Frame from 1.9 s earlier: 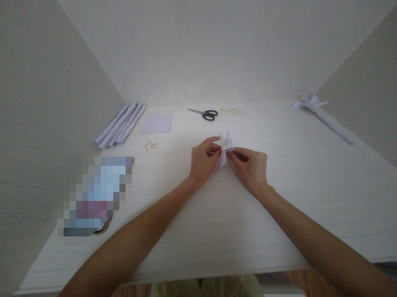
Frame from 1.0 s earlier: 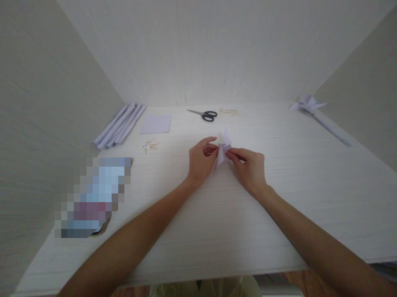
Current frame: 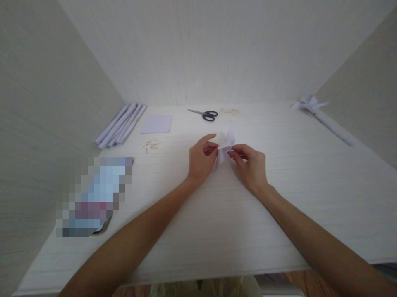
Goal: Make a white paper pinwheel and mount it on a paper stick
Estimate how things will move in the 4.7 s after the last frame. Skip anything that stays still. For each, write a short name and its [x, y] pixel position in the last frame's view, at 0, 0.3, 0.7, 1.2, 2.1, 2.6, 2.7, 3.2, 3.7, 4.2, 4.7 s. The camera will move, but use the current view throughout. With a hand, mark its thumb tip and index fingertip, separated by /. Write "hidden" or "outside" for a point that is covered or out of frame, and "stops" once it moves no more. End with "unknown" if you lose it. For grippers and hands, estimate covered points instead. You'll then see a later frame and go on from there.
white paper pinwheel head: [225, 148] [225, 146] [225, 147] [226, 147] [235, 155] stops
left hand: [220, 150]/[217, 136] [222, 151]/[220, 138] [219, 151]/[222, 143] [220, 153]/[225, 159] [232, 160]/[233, 161] [231, 159]/[230, 165] [231, 160]/[231, 166] [227, 158]/[232, 160] [228, 160]/[230, 163] [226, 158]/[227, 163] [226, 156]/[227, 161]
right hand: [231, 152]/[228, 150] [232, 150]/[228, 153] [233, 151]/[228, 155] [233, 153]/[230, 155] [240, 155]/[238, 162] [240, 157]/[236, 161] [239, 156]/[236, 162] [238, 156]/[234, 156] [238, 158]/[235, 163] [235, 158]/[234, 161] [239, 155]/[236, 157]

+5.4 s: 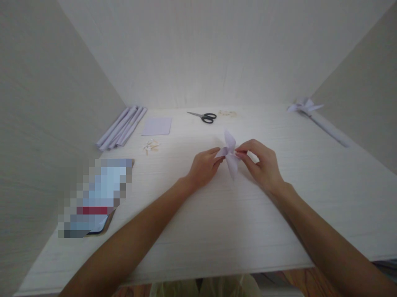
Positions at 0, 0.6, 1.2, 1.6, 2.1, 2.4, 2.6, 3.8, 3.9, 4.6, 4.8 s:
white paper pinwheel head: [229, 153] [230, 152] [229, 152] [229, 153] [229, 152] [229, 153] [228, 153] [229, 156] [230, 154] [229, 148] [226, 145]
right hand: [238, 154]/[235, 155] [233, 158]/[232, 159] [233, 158]/[232, 156] [234, 158]/[232, 159] [234, 157]/[233, 159] [233, 158]/[231, 158] [233, 158]/[230, 160] [235, 160]/[231, 162] [234, 158]/[232, 161] [236, 150]/[237, 152] [243, 142]/[239, 142]

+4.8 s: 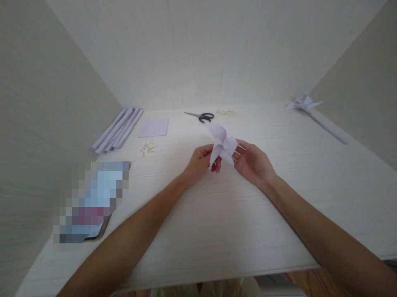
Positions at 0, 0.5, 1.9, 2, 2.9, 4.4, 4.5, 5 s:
white paper pinwheel head: [222, 146] [228, 153] [236, 147] [240, 145] [242, 144] [236, 146] [236, 147] [247, 144]
rolled white paper stick: hidden hidden hidden hidden hidden [98, 122] [108, 106] [198, 189]
left hand: [223, 151]/[219, 161] [226, 158]/[219, 167] [220, 147]/[222, 156] [219, 146]/[221, 156] [201, 144]/[201, 148] [123, 113]/[126, 115] [125, 107]/[125, 103] [209, 171]/[219, 151]
right hand: [240, 142]/[236, 142] [235, 154]/[231, 152] [236, 150]/[236, 146] [237, 148]/[239, 144] [241, 148]/[244, 143] [235, 149]/[233, 144] [235, 149]/[233, 144] [243, 146]/[244, 142]

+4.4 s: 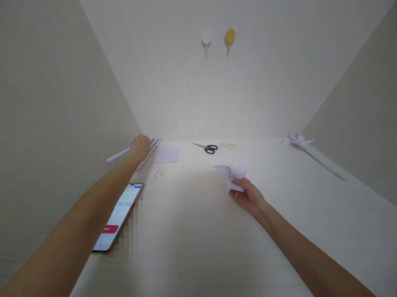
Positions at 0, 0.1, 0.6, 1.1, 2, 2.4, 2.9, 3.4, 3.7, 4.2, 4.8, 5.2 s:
white paper pinwheel head: [233, 176] [233, 176] [242, 174] [237, 175] [232, 179] [231, 180] [227, 181] stops
rolled white paper stick: [129, 150] [139, 140] [199, 212] [203, 222] [205, 226] [205, 225] [205, 226] [204, 225] [204, 224] [203, 225] [200, 223] [199, 222]
left hand: [147, 144]/[149, 146] [150, 140]/[151, 137] [209, 196]/[218, 179] [217, 184]/[223, 183] [222, 190]/[227, 186] [222, 189]/[227, 185] [222, 190]/[227, 185] [222, 188]/[227, 186] [222, 189]/[226, 189] [223, 191]/[226, 192] [222, 190]/[225, 190] [221, 190]/[225, 189]
right hand: [232, 179]/[230, 174] [232, 179]/[231, 174] [239, 176]/[240, 173] [236, 177]/[238, 176] [231, 179]/[231, 177] [230, 180]/[229, 179] [228, 182]/[226, 180] [228, 179]/[228, 176] [229, 179]/[225, 178] stops

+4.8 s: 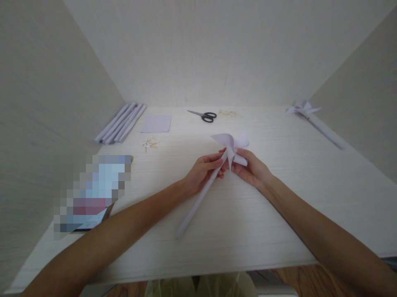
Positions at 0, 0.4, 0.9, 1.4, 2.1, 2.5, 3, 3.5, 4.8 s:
white paper pinwheel head: [232, 149] [231, 150] [229, 151] [240, 143] [202, 113] [196, 112] [202, 109] [216, 93] [286, 107]
rolled white paper stick: [202, 196] [199, 194] [201, 197] [223, 192] [213, 162] [211, 158] [213, 156] [237, 127] [301, 129]
left hand: [226, 160]/[230, 161] [226, 160]/[230, 160] [228, 161]/[231, 161] [235, 175]/[236, 173] [215, 149]/[215, 145] [213, 147]/[212, 141] [218, 151]/[215, 144] [217, 155]/[217, 150] [218, 158]/[218, 157]
right hand: [233, 150]/[227, 149] [233, 152]/[226, 149] [231, 150]/[229, 150] [242, 142]/[241, 142] [218, 162]/[227, 162] [213, 171]/[222, 168] [212, 170]/[224, 174] [244, 145]/[247, 141] [305, 136]/[305, 134]

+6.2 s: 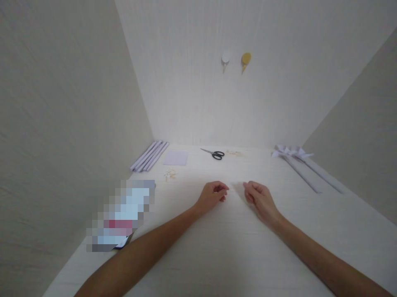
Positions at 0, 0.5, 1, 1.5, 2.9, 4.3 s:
square white paper sheet: [176, 158] [176, 158] [176, 158] [182, 156] [190, 145] [231, 187]
left hand: [227, 192]/[229, 191] [216, 184]/[216, 183] [190, 158]/[181, 161] [187, 161]/[178, 162] [190, 133]/[183, 139] [221, 192]/[213, 199]
right hand: [245, 182]/[252, 196] [231, 196]/[238, 210] [230, 199]/[239, 211] [229, 199]/[237, 211] [232, 197]/[237, 207] [239, 193]/[242, 183]

